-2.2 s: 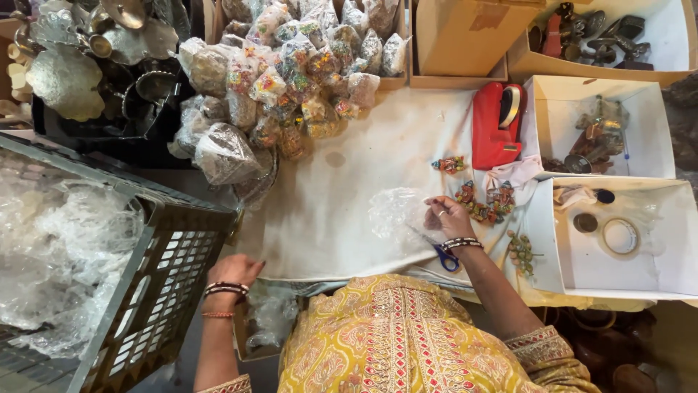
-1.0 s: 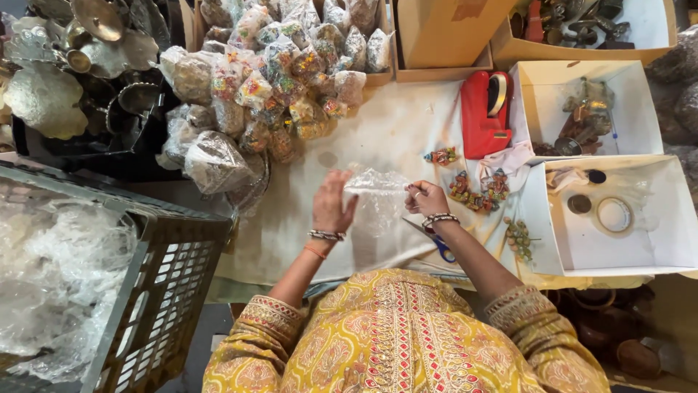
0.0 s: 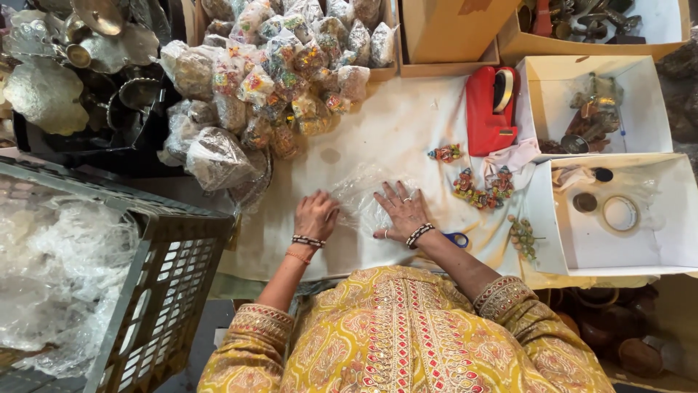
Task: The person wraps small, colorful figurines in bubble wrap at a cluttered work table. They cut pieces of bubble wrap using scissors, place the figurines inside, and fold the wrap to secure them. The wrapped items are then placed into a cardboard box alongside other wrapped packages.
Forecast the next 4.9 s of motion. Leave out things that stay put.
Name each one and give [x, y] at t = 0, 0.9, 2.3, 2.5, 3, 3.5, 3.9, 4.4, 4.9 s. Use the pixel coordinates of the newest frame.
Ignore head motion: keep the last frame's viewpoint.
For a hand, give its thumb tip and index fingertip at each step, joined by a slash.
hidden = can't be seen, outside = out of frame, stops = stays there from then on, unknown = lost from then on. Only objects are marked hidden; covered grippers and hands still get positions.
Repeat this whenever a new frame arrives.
left hand: [340, 214]/[339, 206] [331, 183]/[331, 160] [380, 232]/[371, 195] [365, 232]/[353, 191] [384, 226]/[392, 199] [360, 196]/[361, 171] [358, 208]/[356, 183] [365, 234]/[365, 205] [365, 234]/[365, 204]
right hand: [376, 237]/[376, 194] [379, 244]/[377, 195] [389, 215]/[380, 198] [382, 229]/[385, 198] [380, 232]/[386, 199] [382, 235]/[385, 200] [383, 236]/[385, 200] [416, 205]/[419, 196] [450, 200]/[461, 179]

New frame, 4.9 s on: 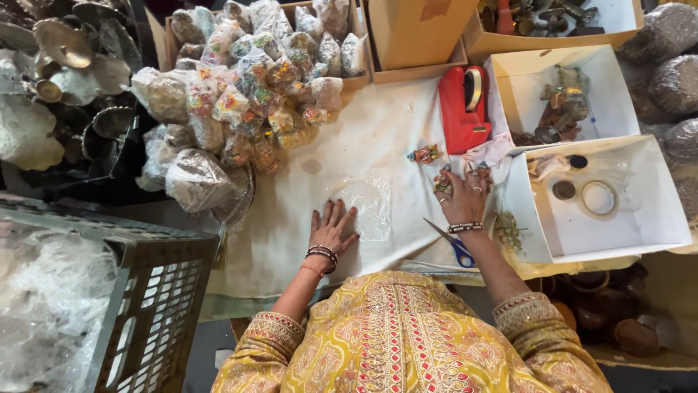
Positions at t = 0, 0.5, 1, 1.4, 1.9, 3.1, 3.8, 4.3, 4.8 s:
clear bubble wrap piece: [363, 207] [358, 201] [359, 202] [360, 204] [360, 202] [357, 205] [350, 207] [349, 202] [356, 198]
small colorful figurine: [443, 183] [360, 212] [355, 216] [354, 200] [353, 210] stops
left hand: [355, 237]/[352, 207] [355, 237]/[339, 198] [354, 238]/[338, 197] [356, 239]/[336, 197] [357, 240]/[335, 196] [359, 241]/[332, 195] [373, 253]/[367, 232] [351, 217]/[350, 214] [353, 205]/[347, 202]
right hand: [436, 195]/[444, 173] [365, 229]/[359, 203] [360, 222]/[367, 212] [366, 201]/[361, 193] [359, 220]/[358, 205] [365, 209]/[351, 202] [358, 212]/[352, 206] [357, 215]/[348, 204] [355, 216]/[353, 198]

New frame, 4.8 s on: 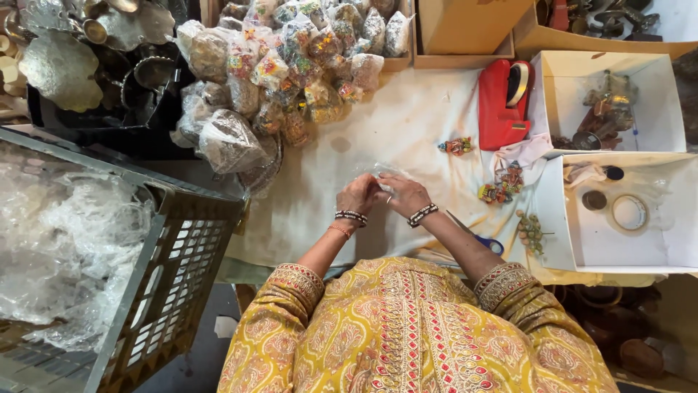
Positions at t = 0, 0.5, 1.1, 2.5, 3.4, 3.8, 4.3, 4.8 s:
clear bubble wrap piece: [382, 180] [378, 183] [388, 183] [386, 191] [371, 194] [374, 192] [382, 189] [391, 193]
small colorful figurine: [376, 191] [377, 191] [388, 185] [386, 192] [375, 192] [377, 191] [384, 193] [390, 194]
left hand: [378, 187]/[373, 182] [364, 174]/[347, 153] [385, 189]/[382, 189] [380, 199]/[383, 199] [357, 209]/[353, 194] [373, 199]/[365, 198] [379, 195]/[384, 191] [384, 194]/[382, 194]
right hand: [379, 198]/[379, 180] [384, 192]/[383, 184] [392, 190]/[390, 175] [390, 194]/[389, 191] [388, 197]/[383, 195] [393, 200]/[382, 196] [393, 204]/[387, 200] [413, 187]/[411, 181]

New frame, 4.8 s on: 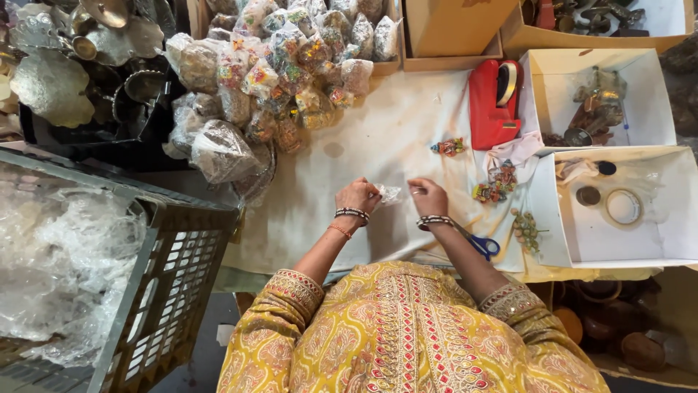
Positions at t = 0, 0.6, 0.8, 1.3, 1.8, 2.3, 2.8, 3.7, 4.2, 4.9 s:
clear bubble wrap piece: [387, 194] [384, 190] [380, 191] [377, 196] [376, 189] [383, 188] [377, 190] [358, 174] [331, 96] [323, 76]
small colorful figurine: [386, 195] [384, 192] [382, 193] [377, 197] [377, 191] [383, 189] [377, 190] [358, 174] [331, 96] [323, 76]
left hand: [380, 196]/[378, 196] [382, 198]/[373, 185] [378, 196]/[370, 184] [374, 200]/[371, 188] [376, 199]/[363, 176] [372, 185]/[372, 185] [375, 189]/[375, 187] [364, 175]/[360, 174] [344, 96]/[318, 93] [327, 82]/[298, 64]
right hand: [409, 187]/[406, 182] [391, 193]/[392, 189] [387, 197]/[386, 190] [387, 203]/[383, 193] [387, 201]/[383, 186] [385, 197]/[384, 181] [383, 197]/[384, 181] [393, 187]/[399, 185] [396, 183]/[400, 191] [396, 180]/[402, 190]

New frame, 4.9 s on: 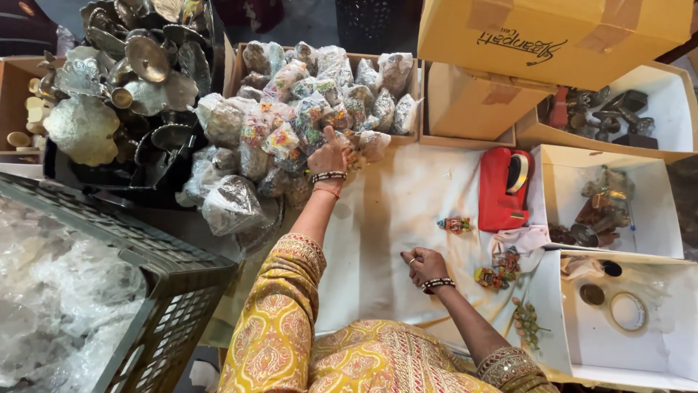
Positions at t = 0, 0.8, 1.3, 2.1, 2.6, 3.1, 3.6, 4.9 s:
clear bubble wrap piece: [347, 144] [348, 148] [340, 151] [340, 151] [340, 151] [347, 143] [366, 183] [373, 273]
small colorful figurine: [347, 144] [348, 148] [340, 151] [340, 151] [340, 151] [347, 143] [366, 183] hidden
left hand: [350, 150]/[325, 131] [338, 146]/[330, 139] [352, 184]/[353, 175] [362, 283]/[361, 256] [339, 184]/[335, 160] [347, 153]/[345, 147] [363, 187]/[368, 185] [372, 270]/[369, 239]
right hand: [403, 254]/[408, 265] [403, 253]/[407, 264] [404, 254]/[408, 264] [401, 254]/[405, 263] [402, 254]/[405, 263] [402, 252]/[405, 261] [404, 253]/[406, 262] [380, 277]/[373, 271]

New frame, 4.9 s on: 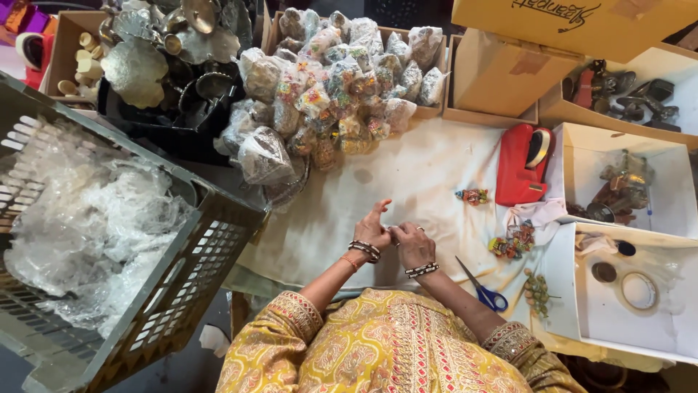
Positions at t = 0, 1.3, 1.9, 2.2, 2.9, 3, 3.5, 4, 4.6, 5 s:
clear bubble wrap piece: [390, 233] [393, 246] [390, 234] [392, 225] [390, 214] [380, 199] [267, 87] [263, 81] [268, 81] [269, 84]
small colorful figurine: hidden [393, 247] [390, 234] [391, 225] [390, 214] [380, 199] [267, 87] [263, 81] [268, 81] [269, 84]
left hand: [389, 230]/[388, 200] [387, 244]/[386, 236] [390, 239]/[389, 219] [394, 232]/[394, 216] [390, 221]/[391, 210] [381, 207]/[381, 197] [283, 99]/[267, 94] [279, 91]/[246, 79] [272, 89]/[259, 76] [326, 131]/[316, 116]
right hand: [397, 236]/[390, 230] [395, 248]/[392, 231] [396, 243]/[396, 230] [400, 229]/[395, 222] [407, 214]/[402, 211] [413, 215]/[408, 216] [415, 228]/[410, 229] stops

